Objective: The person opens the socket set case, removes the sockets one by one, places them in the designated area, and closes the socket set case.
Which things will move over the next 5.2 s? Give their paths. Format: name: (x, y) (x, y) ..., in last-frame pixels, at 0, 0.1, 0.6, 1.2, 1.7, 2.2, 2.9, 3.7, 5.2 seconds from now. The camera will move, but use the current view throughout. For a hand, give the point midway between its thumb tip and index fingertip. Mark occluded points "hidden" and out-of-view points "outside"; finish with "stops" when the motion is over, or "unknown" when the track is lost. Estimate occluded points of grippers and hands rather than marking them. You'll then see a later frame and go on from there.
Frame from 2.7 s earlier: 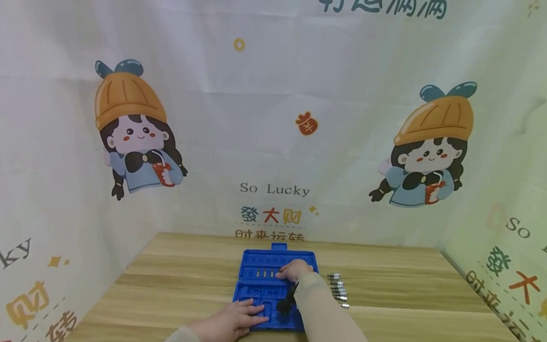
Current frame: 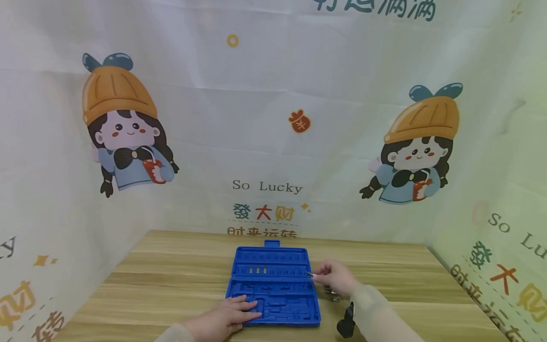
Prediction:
small silver bit socket: (312, 275) (318, 279) (334, 300) stops
right hand: (305, 269) (310, 272) (326, 292) (326, 294) (327, 290) (302, 268) (260, 261) (259, 264) (260, 257)

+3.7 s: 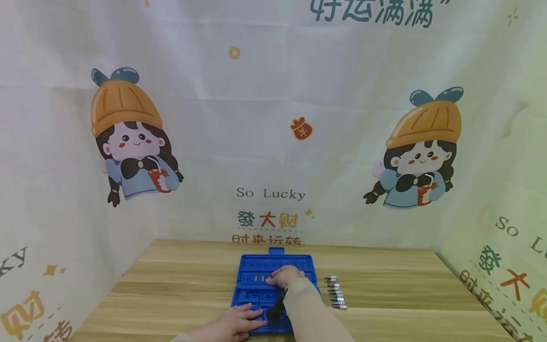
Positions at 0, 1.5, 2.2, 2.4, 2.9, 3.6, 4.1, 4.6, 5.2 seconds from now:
small silver bit socket: (270, 277) (270, 272) (293, 267) (303, 271) (328, 279) (339, 309) stops
right hand: (263, 271) (264, 264) (286, 265) (295, 267) (320, 273) (331, 301) (333, 303) (334, 302) (304, 268)

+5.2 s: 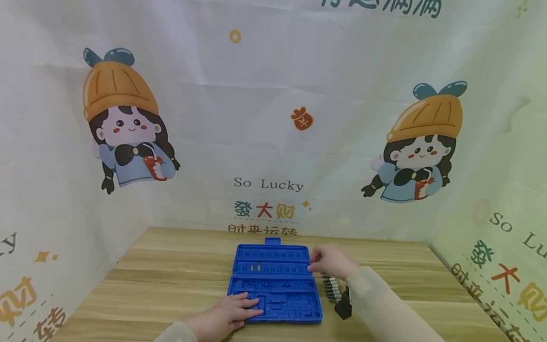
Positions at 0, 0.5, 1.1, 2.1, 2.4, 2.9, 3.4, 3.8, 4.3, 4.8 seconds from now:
small silver bit socket: (259, 268) (259, 268) (258, 268) (261, 266) (260, 266) (261, 262) (272, 264) (293, 267) (322, 279) (336, 302)
right hand: (301, 260) (265, 244) (253, 257) (255, 261) (255, 261) (255, 256) (267, 258) (286, 262) (313, 274) (326, 294)

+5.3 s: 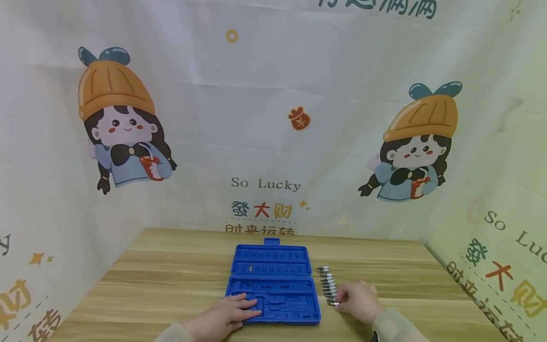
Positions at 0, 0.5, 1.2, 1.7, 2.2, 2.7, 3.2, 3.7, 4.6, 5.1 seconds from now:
small silver bit socket: (250, 269) (250, 269) (250, 269) (251, 268) (250, 269) (252, 266) (250, 265) (252, 260) (304, 284) (334, 303)
right hand: (326, 297) (323, 291) (261, 258) (249, 260) (247, 262) (249, 261) (245, 260) (247, 255) (297, 278) (325, 294)

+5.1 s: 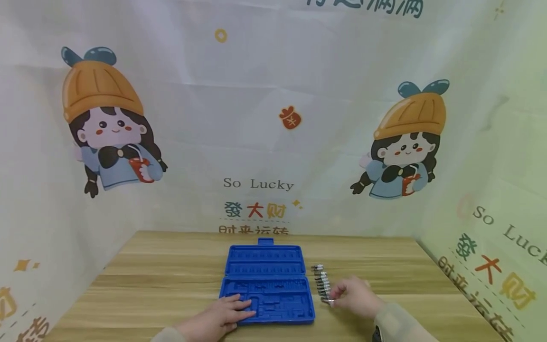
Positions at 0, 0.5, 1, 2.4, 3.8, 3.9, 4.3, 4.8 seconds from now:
right hand: (319, 293) (323, 298) (324, 298) (290, 242) (289, 227) (289, 229) (289, 230) (288, 235)

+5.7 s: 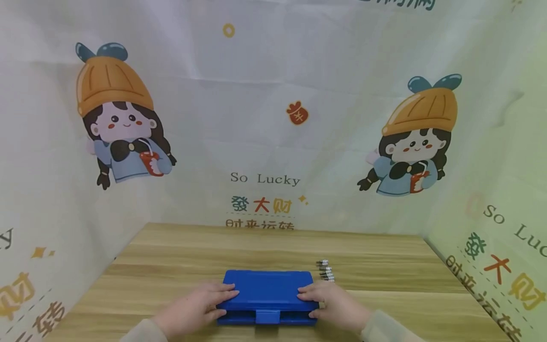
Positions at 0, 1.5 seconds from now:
left hand: (231, 292) (256, 287)
right hand: (294, 296) (257, 302)

